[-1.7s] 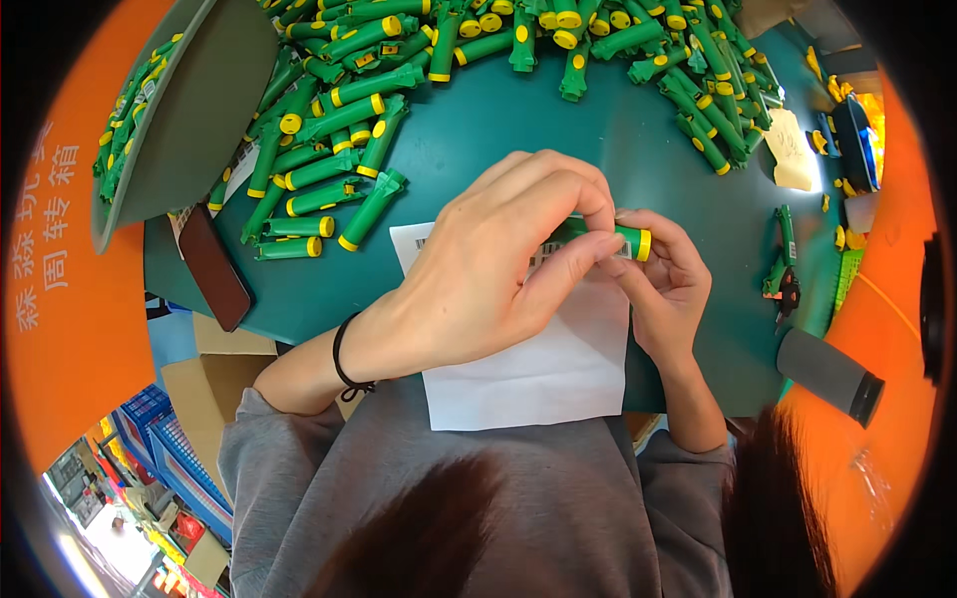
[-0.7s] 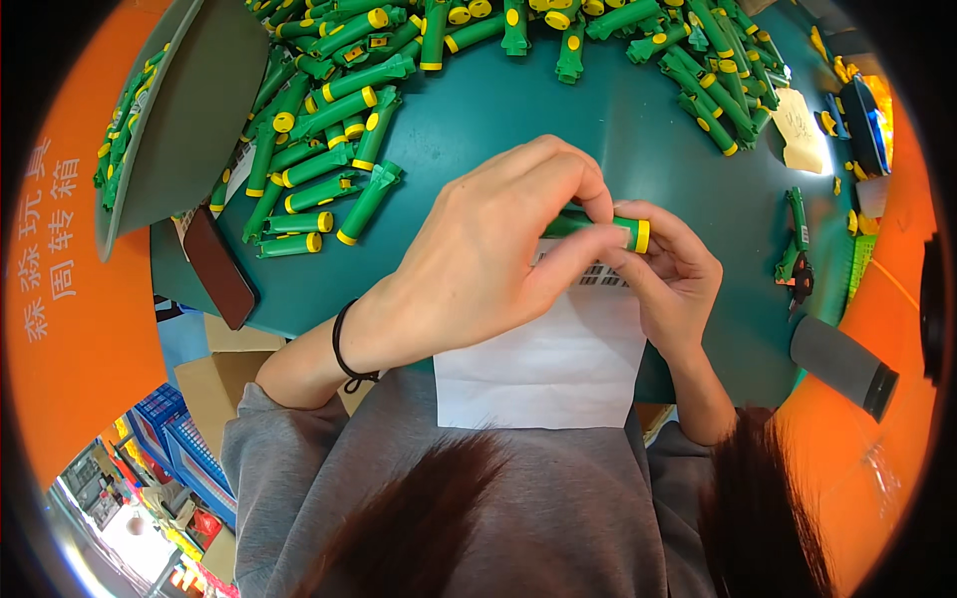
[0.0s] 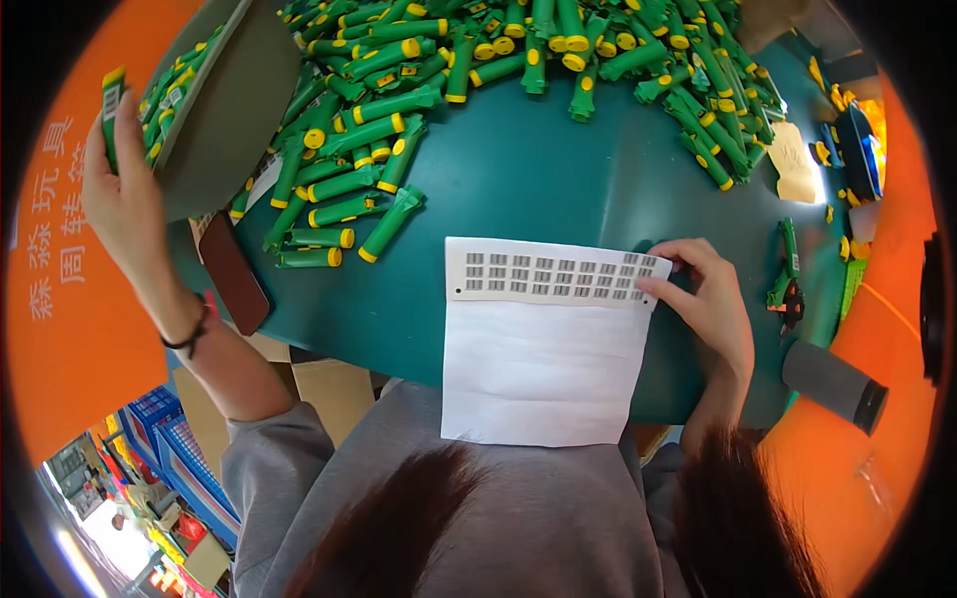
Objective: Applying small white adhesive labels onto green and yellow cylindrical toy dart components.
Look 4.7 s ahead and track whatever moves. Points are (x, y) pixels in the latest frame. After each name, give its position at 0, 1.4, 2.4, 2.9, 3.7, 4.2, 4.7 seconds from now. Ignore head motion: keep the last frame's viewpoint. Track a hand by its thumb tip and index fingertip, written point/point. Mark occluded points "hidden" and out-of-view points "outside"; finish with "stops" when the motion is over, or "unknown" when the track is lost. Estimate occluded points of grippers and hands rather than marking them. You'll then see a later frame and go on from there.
green toy cylinder with yellow cap: (707, 161) (679, 178) (621, 244) (607, 245) hidden hidden hidden
small white barcode label: hidden (602, 233) (632, 256) (635, 256) hidden hidden hidden
left hand: (140, 98)/(144, 86) (585, 234)/(579, 223) (612, 246)/(610, 231) (614, 249)/(608, 235) (111, 96)/(113, 85) (600, 265)/(611, 242) (599, 254)/(603, 242)
right hand: (651, 283)/(652, 260) (686, 210)/(698, 190) (626, 283)/(646, 238) (625, 282)/(643, 239) (632, 270)/(639, 250) (644, 256)/(622, 264) (644, 240)/(632, 242)

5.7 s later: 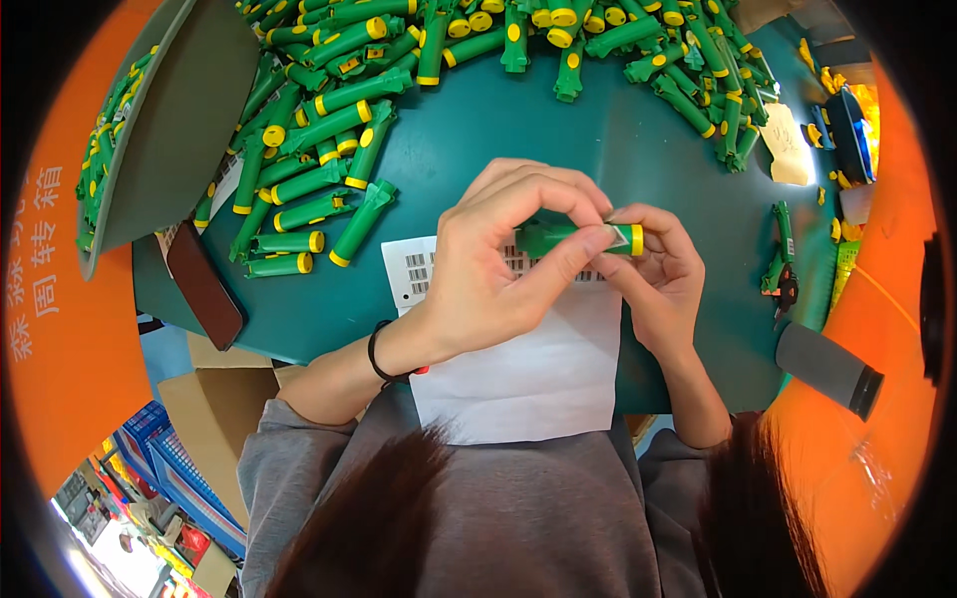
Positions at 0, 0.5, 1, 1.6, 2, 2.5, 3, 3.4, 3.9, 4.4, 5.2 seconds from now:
white sheet of barcode labels: (511, 347) (511, 347) (511, 347) (511, 347) (511, 347) (511, 347) (516, 348) (524, 339) (534, 348) (533, 352) (516, 355)
small white barcode label: (618, 236) (602, 247) (601, 249) (600, 254) (604, 241) (610, 240) hidden hidden hidden hidden hidden
left hand: (587, 234)/(584, 219) (577, 251)/(573, 236) (578, 252)/(572, 238) (583, 227)/(573, 225) (597, 257)/(586, 223) (572, 261)/(585, 212) unknown
right hand: (603, 253)/(614, 201) (590, 271)/(601, 217) (588, 271)/(597, 219) (584, 275)/(592, 224) (601, 258)/(604, 211) (609, 258)/(618, 215) (579, 263)/(585, 230) (612, 234)/(611, 233) (535, 293)/(524, 227) (514, 301)/(530, 229) (522, 301)/(527, 233)

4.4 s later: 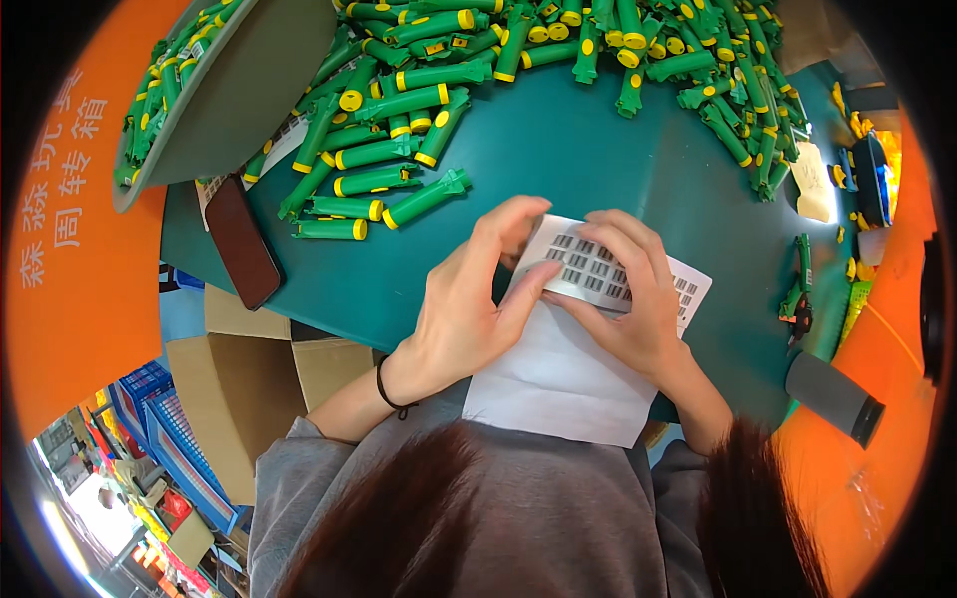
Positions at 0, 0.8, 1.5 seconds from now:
white sheet of barcode labels: (576, 341) (560, 342) (556, 349)
left hand: (552, 276)/(536, 203) (539, 260)/(544, 204) (537, 268)/(546, 228)
right hand: (560, 293)/(590, 223) (568, 294)/(584, 229) (565, 280)/(564, 248)

